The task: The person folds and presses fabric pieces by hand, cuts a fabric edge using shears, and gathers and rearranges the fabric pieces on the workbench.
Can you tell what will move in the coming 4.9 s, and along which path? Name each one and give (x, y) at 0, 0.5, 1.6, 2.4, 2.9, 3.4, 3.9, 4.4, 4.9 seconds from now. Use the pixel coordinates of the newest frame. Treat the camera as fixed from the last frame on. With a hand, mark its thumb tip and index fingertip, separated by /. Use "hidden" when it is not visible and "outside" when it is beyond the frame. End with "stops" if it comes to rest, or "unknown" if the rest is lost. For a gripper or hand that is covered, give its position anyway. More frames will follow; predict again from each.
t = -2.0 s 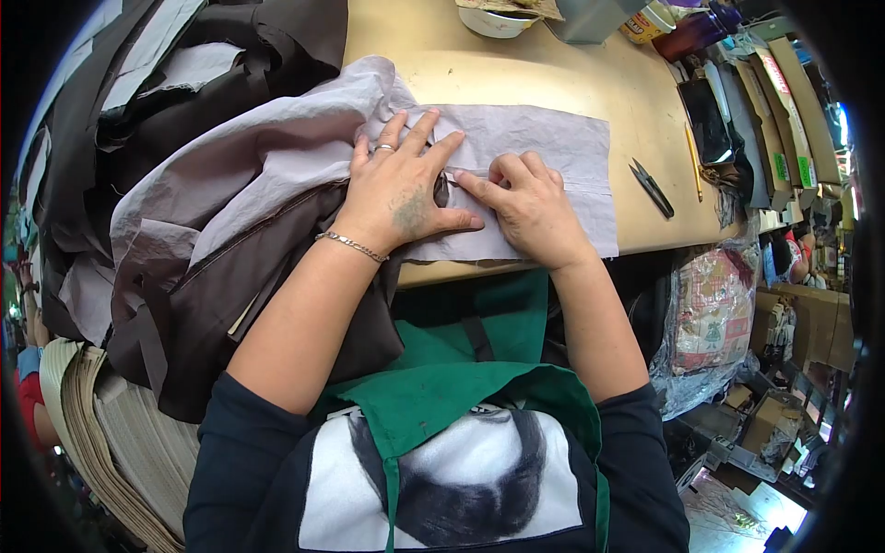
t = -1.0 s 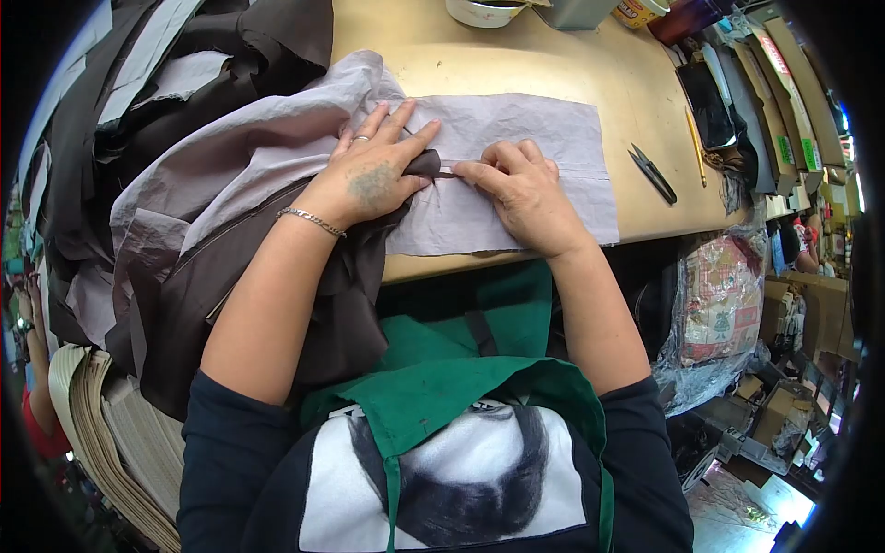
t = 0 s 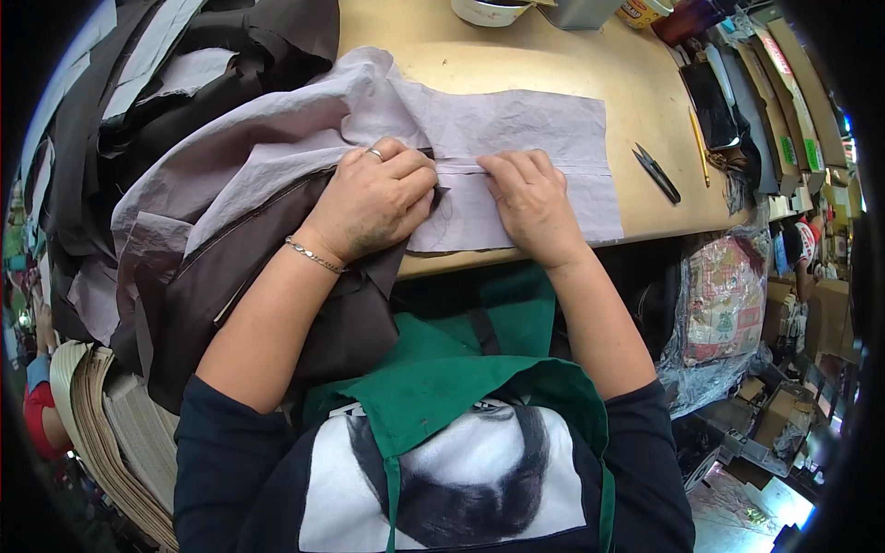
lavender and dark brown sewn fabric piece: (318, 160) (320, 162) (324, 160) (314, 163) (311, 165) (301, 169) (289, 176) (301, 183) (301, 186)
left hand: (421, 197)/(426, 183) (455, 201)/(449, 175) (442, 191)/(447, 167) (443, 187)/(430, 130) (440, 190)/(423, 134) (432, 189)/(400, 126) (410, 210)/(376, 140) (431, 218)/(429, 177) (447, 207)/(441, 162)
right hand: (497, 188)/(476, 163) (494, 194)/(473, 171) (535, 179)/(526, 165) (512, 194)/(499, 171) (515, 185)/(502, 158) (468, 182)/(454, 169) (457, 189)/(434, 163) (476, 182)/(456, 168) (467, 203)/(465, 172)

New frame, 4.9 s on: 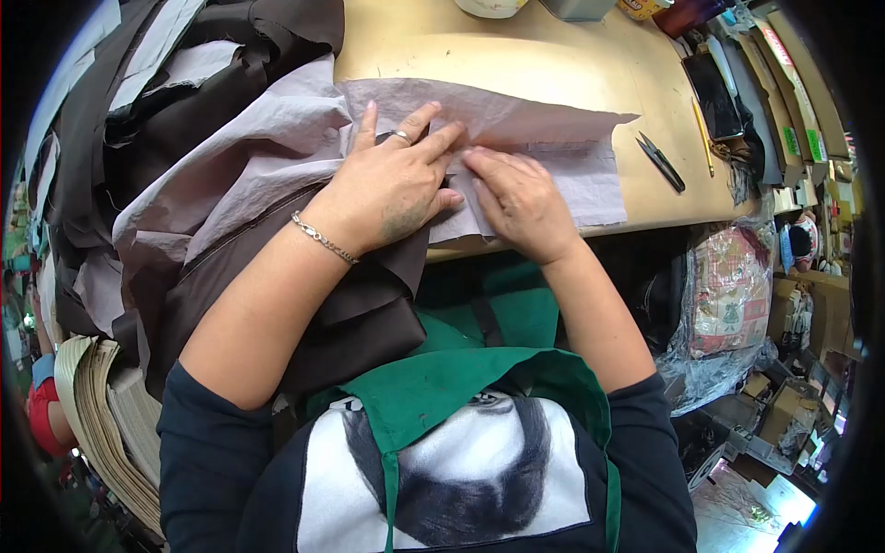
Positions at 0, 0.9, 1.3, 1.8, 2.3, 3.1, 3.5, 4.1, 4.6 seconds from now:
lavender and dark brown sewn fabric piece: (307, 173) (371, 138) (367, 142) (361, 144) (360, 145) (363, 144) (365, 143) (385, 135) (374, 138)
left hand: (453, 192)/(447, 149) (535, 193)/(538, 123) unknown
right hand: (472, 189)/(470, 159) (568, 171)/(568, 151) (565, 165)/(567, 149) (547, 153)/(549, 146) (540, 158)/(541, 150) (538, 180)/(524, 153) (572, 189)/(559, 164) (597, 198)/(608, 171) (585, 159)/(602, 152)

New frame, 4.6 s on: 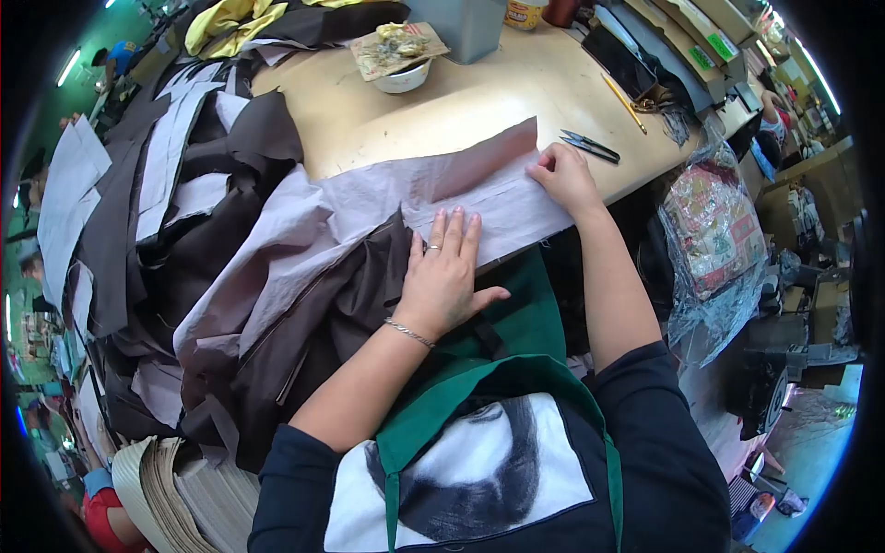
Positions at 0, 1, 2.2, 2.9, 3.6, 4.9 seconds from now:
lavender and dark brown sewn fabric piece: (353, 221) (291, 264) (241, 277) (250, 297) (264, 285) (249, 284)
left hand: (498, 287)/(473, 216) (381, 236)/(393, 229) (177, 267)/(182, 249) (231, 270)/(229, 252) (236, 246)/(227, 222) (183, 232)/(197, 232)
right hand: (525, 174)/(538, 162) (493, 85)/(474, 69) (289, 203)/(298, 206) (281, 155)/(285, 188) (264, 168)/(282, 157) (236, 163)/(256, 162)

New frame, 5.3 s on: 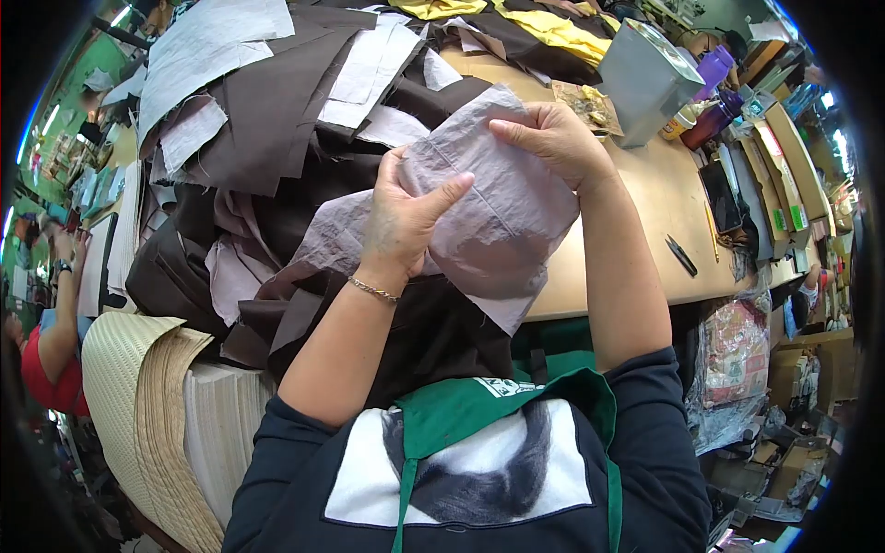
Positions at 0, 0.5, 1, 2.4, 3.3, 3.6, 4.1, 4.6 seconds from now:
lavender and dark brown sewn fabric piece: (454, 235) (457, 245) (417, 242) (452, 244) (491, 240) (487, 236) stops
left hand: (468, 177)/(437, 142) (472, 197)/(415, 134) (396, 176)/(371, 144) (537, 181)/(597, 172) (581, 309)/(593, 251) (577, 317)/(586, 254) (569, 294)/(578, 239) (576, 345)/(599, 302)
right hand: (487, 127)/(490, 134) (468, 129)/(470, 130) (492, 215)/(468, 157) (629, 244)/(648, 218) (595, 293)/(599, 282) (600, 289)/(602, 283) (600, 283)/(605, 277) (603, 267)/(605, 264)

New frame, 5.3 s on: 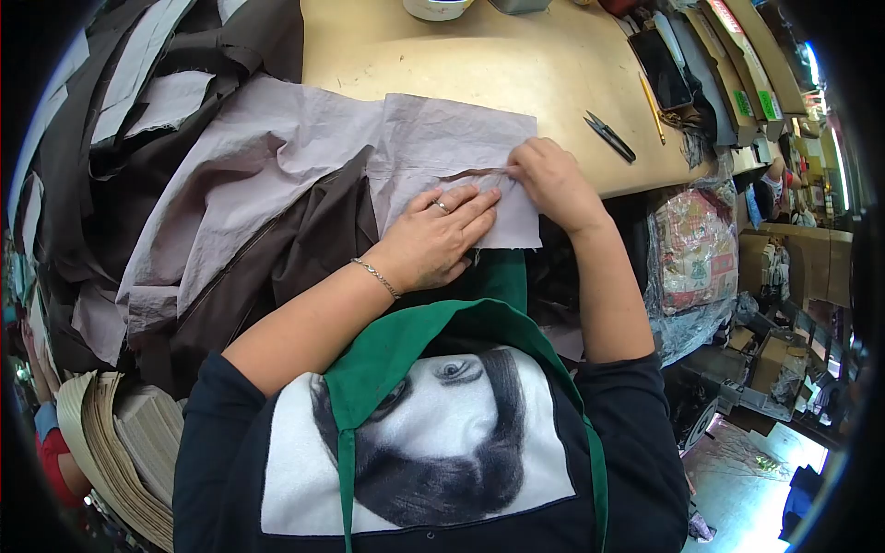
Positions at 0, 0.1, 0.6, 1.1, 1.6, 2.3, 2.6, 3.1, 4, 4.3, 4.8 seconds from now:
left hand: (463, 260)/(491, 213) (463, 260)/(489, 214) (466, 244)/(492, 212) (470, 258)/(500, 209) (482, 204)/(484, 151) (477, 210)/(473, 140) (477, 210)/(473, 138) (475, 215)/(470, 138) (490, 207)/(484, 138) unknown
right hand: (512, 172)/(518, 164) (520, 183)/(525, 176) (521, 171)/(525, 166) (528, 173)/(529, 166) (516, 180)/(512, 169) (484, 159)/(490, 153) (494, 171)/(495, 158) (497, 190)/(487, 176) (504, 173)/(507, 167) (510, 177)/(508, 169) (533, 180)/(533, 173)

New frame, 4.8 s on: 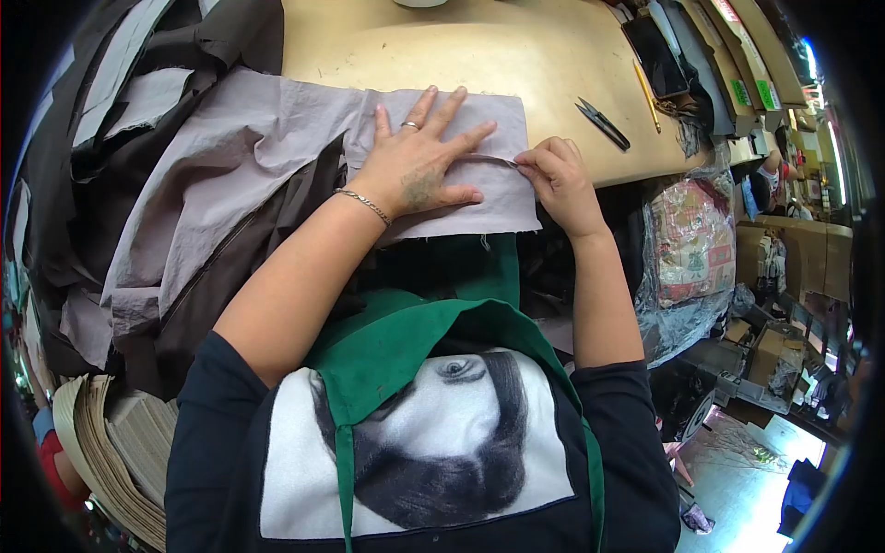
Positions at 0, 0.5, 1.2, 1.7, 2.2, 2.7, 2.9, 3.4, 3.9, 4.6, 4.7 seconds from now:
lavender and dark brown sewn fabric piece: (295, 155) (294, 154) (289, 153) (290, 154) (288, 156) (280, 161) (281, 161) (282, 156) (294, 157) (297, 166) (282, 185)
right hand: (522, 168)/(522, 161) (529, 178)/(519, 163) (518, 184)/(503, 161) (502, 185)/(486, 161) (488, 188)/(467, 161) (481, 181)/(450, 163) (481, 182)/(448, 163) (544, 187)/(520, 167) (508, 200)/(492, 172) (555, 177)/(540, 159) (498, 69)/(499, 47)

